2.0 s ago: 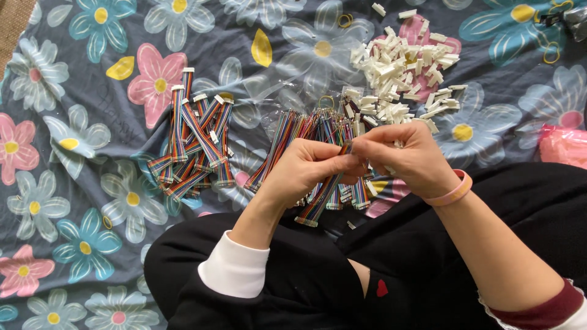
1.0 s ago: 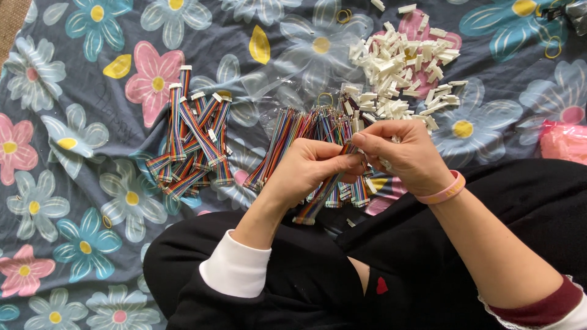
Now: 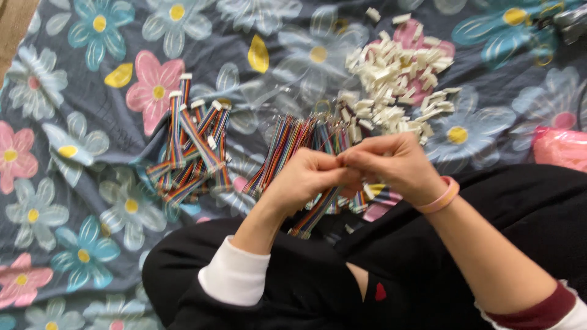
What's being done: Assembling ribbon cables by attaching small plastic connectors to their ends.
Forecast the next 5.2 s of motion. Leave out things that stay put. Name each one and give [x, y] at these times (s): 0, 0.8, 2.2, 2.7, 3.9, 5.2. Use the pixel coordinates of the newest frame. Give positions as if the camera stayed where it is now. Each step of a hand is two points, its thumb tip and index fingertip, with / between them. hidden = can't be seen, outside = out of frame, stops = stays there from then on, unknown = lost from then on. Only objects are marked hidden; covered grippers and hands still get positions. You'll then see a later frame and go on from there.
rainbow ribbon cable: [323, 202] [349, 159] [353, 178] stops
small black plastic piece: hidden hidden [417, 94] [354, 118] [362, 138] [344, 138]
left hand: [356, 174]/[359, 175] [339, 130]/[344, 131] [373, 135]/[357, 95] [348, 117]/[344, 105] [363, 144]/[362, 134] [347, 143]/[352, 137]
right hand: [346, 159]/[344, 161] [369, 109]/[357, 118] [424, 112]/[413, 85] [361, 140]/[357, 104] [364, 137]/[370, 117] [348, 137]/[353, 127]

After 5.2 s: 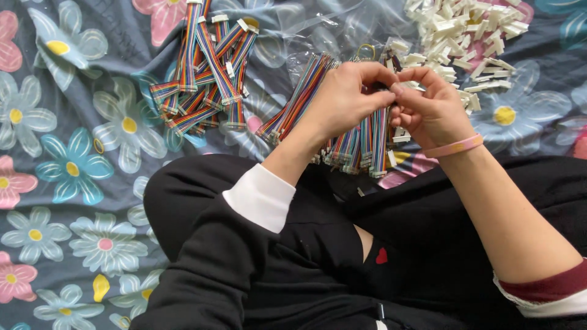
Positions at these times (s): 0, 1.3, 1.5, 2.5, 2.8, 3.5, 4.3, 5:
small black plastic piece: [389, 90] [399, 79] [397, 79] [396, 93] [395, 93] hidden hidden [400, 85]
left hand: [394, 95]/[401, 89] [392, 78]/[388, 82] [391, 76]/[385, 82] [390, 97]/[386, 103] [388, 95]/[390, 99] [390, 88]/[383, 84] [380, 101]/[375, 96] [396, 75]/[387, 66]
right hand: [392, 90]/[399, 79] [395, 89]/[396, 86] [394, 89]/[396, 84] [395, 97]/[394, 94] [397, 98]/[395, 98] [401, 86]/[392, 83] [395, 103]/[387, 103] [408, 82]/[408, 87]

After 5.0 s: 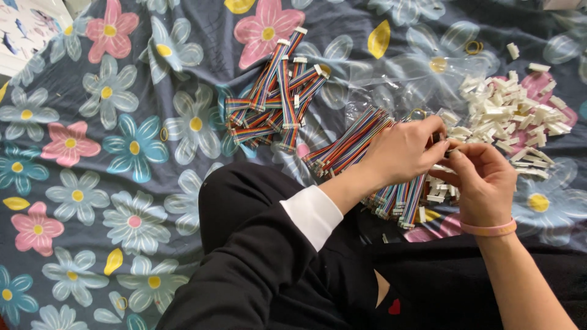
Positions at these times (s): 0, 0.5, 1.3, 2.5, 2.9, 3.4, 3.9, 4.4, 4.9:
small black plastic piece: [448, 152] [452, 149] [458, 144] [442, 127] [472, 171] outside hidden hidden hidden
handful of white connectors: hidden hidden hidden hidden hidden hidden [483, 136] [510, 143] [457, 183]
left hand: [448, 143]/[439, 134] [437, 142]/[434, 138] [441, 148]/[442, 150] [445, 138]/[441, 140] [453, 170]/[456, 176] [415, 130]/[405, 133] [342, 139]/[343, 134] [343, 138]/[345, 133] [361, 135]/[352, 136]
right hand: [454, 151]/[454, 156] [448, 154]/[446, 155] [448, 157]/[453, 150] outside [478, 160]/[474, 153] outside [463, 143]/[483, 120] [511, 118]/[503, 131] [450, 152]/[441, 158]

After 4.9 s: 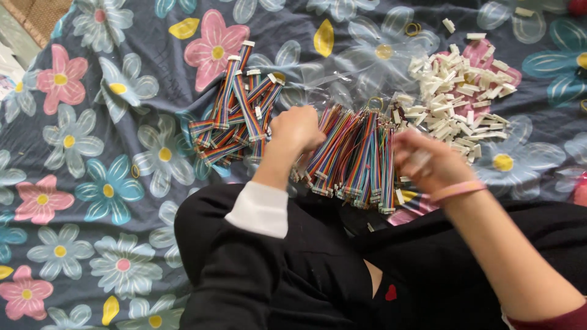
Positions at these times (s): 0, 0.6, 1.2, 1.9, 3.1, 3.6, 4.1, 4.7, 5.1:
rainbow ribbon cable: [303, 165] [374, 124] [367, 106] [366, 102] [362, 186] [354, 183] [361, 180] [364, 161] [346, 169]
left hand: [321, 134]/[314, 136] [368, 125]/[372, 114] [383, 130]/[387, 127] [390, 143]/[391, 142] [397, 154]/[402, 155] [397, 151]/[399, 154] [398, 152]/[399, 153] [392, 139]/[393, 139] [390, 151]/[393, 150]
right hand: [405, 134]/[398, 142] [362, 159]/[361, 170] [373, 163]/[371, 161] [378, 161]/[378, 167] [390, 136]/[383, 137] [397, 135]/[392, 136] [405, 123]/[401, 144] [410, 125]/[386, 122] [400, 152]/[387, 142]

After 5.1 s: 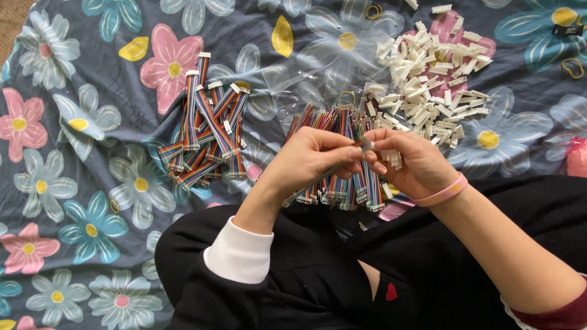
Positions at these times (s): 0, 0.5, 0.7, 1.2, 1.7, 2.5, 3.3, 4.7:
rainbow ribbon cable: [323, 176] [327, 178] [327, 179] [327, 179] [312, 186] [311, 187] [313, 184] [309, 189]
handful of white connectors: [393, 159] [390, 171] [391, 168] [391, 171] [395, 173] [397, 177] [395, 171] [393, 162]
left hand: [362, 154]/[367, 151] [368, 161]/[375, 154] [368, 162]/[375, 156] [366, 165]/[373, 162] [352, 178]/[354, 179] [348, 179]/[349, 181] [350, 176]/[350, 176] [347, 181]/[347, 181]
right hand: [377, 148]/[363, 139] [371, 160]/[359, 145] [372, 154]/[362, 143] [372, 159]/[361, 153] [371, 160]/[360, 155] [368, 167]/[359, 160] [372, 158]/[363, 154] [365, 168]/[360, 160]

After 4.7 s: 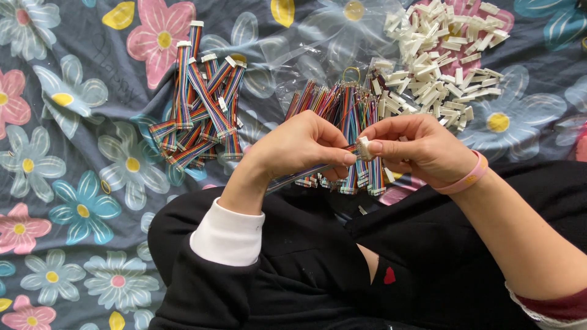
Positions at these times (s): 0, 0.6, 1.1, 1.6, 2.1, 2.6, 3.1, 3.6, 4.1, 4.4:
rainbow ribbon cable: [312, 171] [312, 169] [312, 171] [312, 170] [326, 156] [325, 157] [333, 144] [336, 143] [206, 86] [217, 105]
white plastic connector: [364, 148] [364, 149] [364, 152] [356, 150] [362, 142] [362, 143] [366, 135] [362, 135] [263, 92] [203, 66]
left hand: [353, 162]/[352, 163] [352, 164]/[354, 164] [352, 167]/[353, 168] [349, 165]/[349, 170] [345, 157]/[347, 168] [345, 156]/[340, 170] [347, 148]/[343, 155] [350, 145]/[345, 152] [279, 106]/[259, 76] [349, 145]/[333, 146]
right hand: [372, 149]/[366, 141] [371, 153]/[366, 142] [368, 157]/[364, 145] [361, 156]/[359, 148] [361, 146]/[361, 138] [359, 149]/[360, 143] [365, 137]/[364, 132] [362, 137]/[361, 131] [370, 134]/[380, 145] [359, 161]/[370, 156]

